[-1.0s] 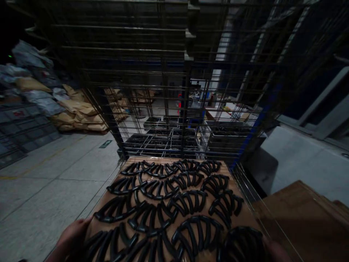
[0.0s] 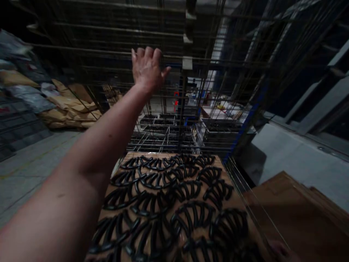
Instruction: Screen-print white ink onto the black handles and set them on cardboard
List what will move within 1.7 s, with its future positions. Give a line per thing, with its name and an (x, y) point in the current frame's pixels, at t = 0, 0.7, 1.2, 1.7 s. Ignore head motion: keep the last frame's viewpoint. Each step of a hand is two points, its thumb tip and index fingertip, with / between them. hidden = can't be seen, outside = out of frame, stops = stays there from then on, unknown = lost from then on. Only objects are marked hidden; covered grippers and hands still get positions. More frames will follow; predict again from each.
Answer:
hinged wire rack shelf: (183, 91) (179, 223) (176, 218) (173, 215)
left hand: (172, 67)/(158, 56) outside outside outside
right hand: (269, 236)/(268, 240) outside outside outside

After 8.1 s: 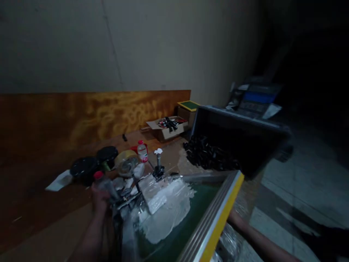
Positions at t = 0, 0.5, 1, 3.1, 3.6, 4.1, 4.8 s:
folded white tissue: hidden (225, 211) (228, 210) hidden hidden hidden (156, 261)
black plastic handle: hidden hidden (141, 253) (141, 253) (141, 253) (152, 255) outside

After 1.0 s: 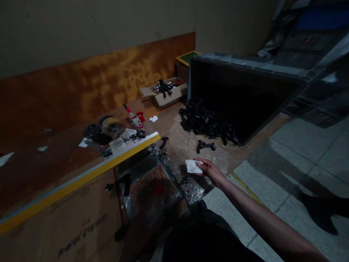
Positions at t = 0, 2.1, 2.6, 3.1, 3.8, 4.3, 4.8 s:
folded white tissue: (194, 167) hidden hidden hidden (136, 189) (159, 183) hidden
black plastic handle: (125, 183) (125, 183) (125, 183) (132, 186) (134, 199) (139, 196) hidden

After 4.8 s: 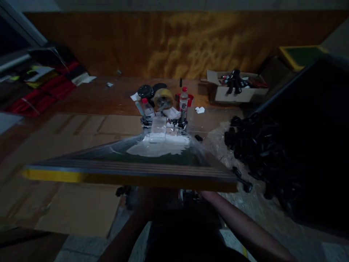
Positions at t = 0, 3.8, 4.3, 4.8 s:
heap of black plastic handles: (256, 153) (254, 144) (250, 147) (238, 147)
left hand: (163, 187)/(168, 183) (251, 119)/(249, 128) (236, 135)/(231, 138) (223, 148)/(221, 147)
right hand: (182, 173)/(183, 172) (269, 118)/(271, 117) (246, 123)/(243, 121) (241, 138)/(229, 133)

